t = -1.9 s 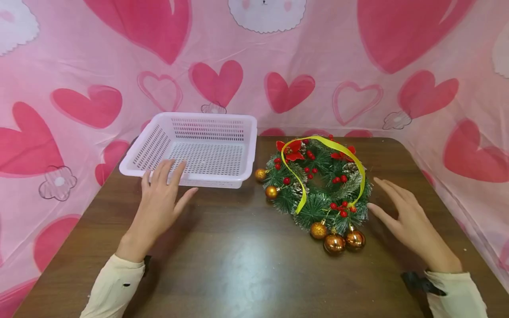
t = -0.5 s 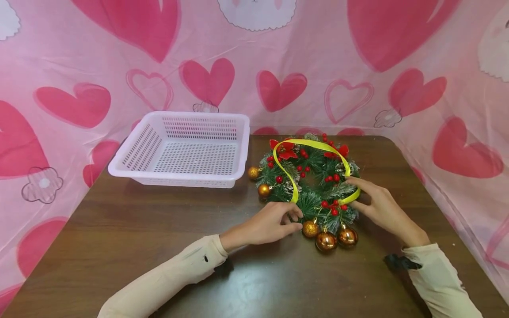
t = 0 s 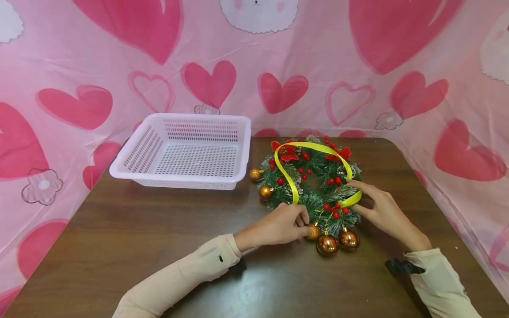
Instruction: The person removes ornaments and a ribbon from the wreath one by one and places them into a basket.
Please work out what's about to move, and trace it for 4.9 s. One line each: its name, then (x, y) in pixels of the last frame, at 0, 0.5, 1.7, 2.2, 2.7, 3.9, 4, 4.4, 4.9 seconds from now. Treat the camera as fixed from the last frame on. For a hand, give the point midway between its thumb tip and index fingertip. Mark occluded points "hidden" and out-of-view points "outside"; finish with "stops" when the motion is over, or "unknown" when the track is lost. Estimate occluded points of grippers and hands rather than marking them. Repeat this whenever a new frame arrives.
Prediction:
small glittery gold ball ornament: (313, 232) (312, 230) (313, 234) (318, 235) (310, 232) (311, 226) (310, 226) (313, 223) (318, 216)
left hand: (312, 231) (311, 234) (314, 236) (327, 236) (318, 240) (315, 229) (314, 229) (315, 226) (322, 217)

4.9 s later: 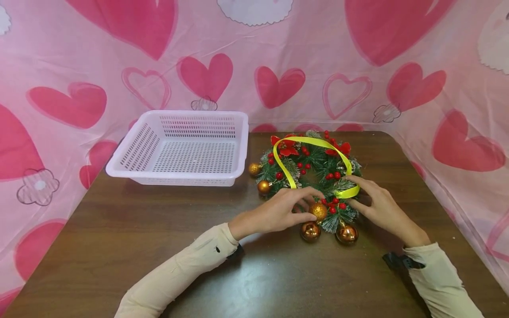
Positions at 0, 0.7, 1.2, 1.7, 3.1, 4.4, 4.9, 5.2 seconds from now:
small glittery gold ball ornament: (318, 211) (326, 194) (320, 182) (296, 167) (206, 138) (199, 143) (200, 147) (215, 150)
left hand: (323, 211) (328, 194) (320, 182) (295, 167) (212, 138) (197, 143) stops

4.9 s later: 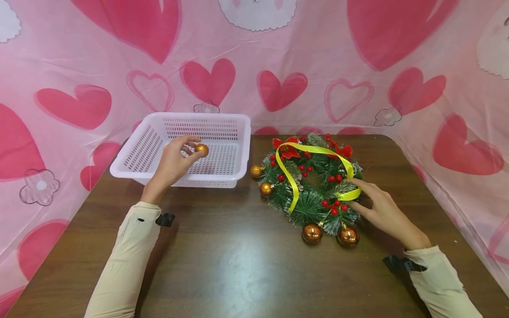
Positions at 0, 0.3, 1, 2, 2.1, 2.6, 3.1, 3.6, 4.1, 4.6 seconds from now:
small glittery gold ball ornament: (202, 150) (217, 153) stops
left hand: (199, 147) (199, 147) (206, 148) (228, 156) (232, 158) (253, 174) (274, 194) (296, 209) (317, 227) (320, 232)

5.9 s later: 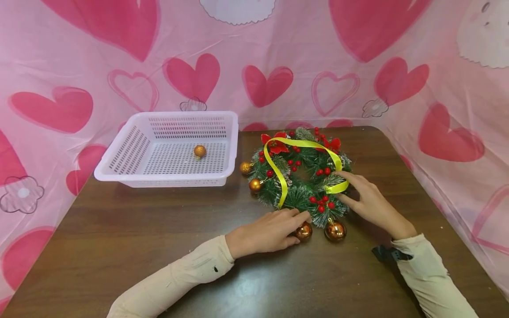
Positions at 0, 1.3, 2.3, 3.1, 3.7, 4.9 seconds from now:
large shiny copper ball ornament: (303, 231) (317, 227) (316, 205) (308, 195) (318, 218) (299, 178)
left hand: (307, 235) (322, 231) (318, 207) (306, 194) (318, 219) (298, 178)

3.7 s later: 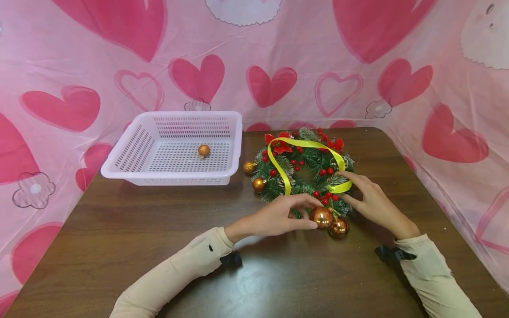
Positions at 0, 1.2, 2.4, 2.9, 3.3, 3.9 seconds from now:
large shiny copper ball ornament: (321, 217) (302, 178) (202, 163) (164, 160) (150, 160) (152, 163)
left hand: (321, 218) (302, 177) (200, 164) (161, 160) (146, 160) (149, 164)

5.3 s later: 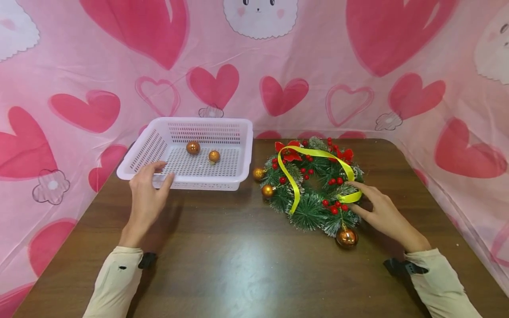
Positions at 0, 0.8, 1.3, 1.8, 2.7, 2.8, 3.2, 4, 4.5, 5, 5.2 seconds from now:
large shiny copper ball ornament: (346, 238) (346, 238) (346, 238) (346, 238) (346, 238) (347, 239) hidden hidden (290, 214) (297, 215) (302, 214)
green Christmas wreath with yellow ribbon: (314, 184) (314, 184) (314, 184) (314, 184) (314, 184) (314, 183) (324, 182) (339, 184) stops
left hand: (166, 169) (204, 176) (243, 190) (278, 200) (343, 243) (345, 247) (346, 252) (297, 217) (293, 216) (300, 219) (306, 219)
right hand: (350, 196) (350, 196) (350, 196) (350, 195) (351, 196) (351, 197) (355, 201) (343, 204) stops

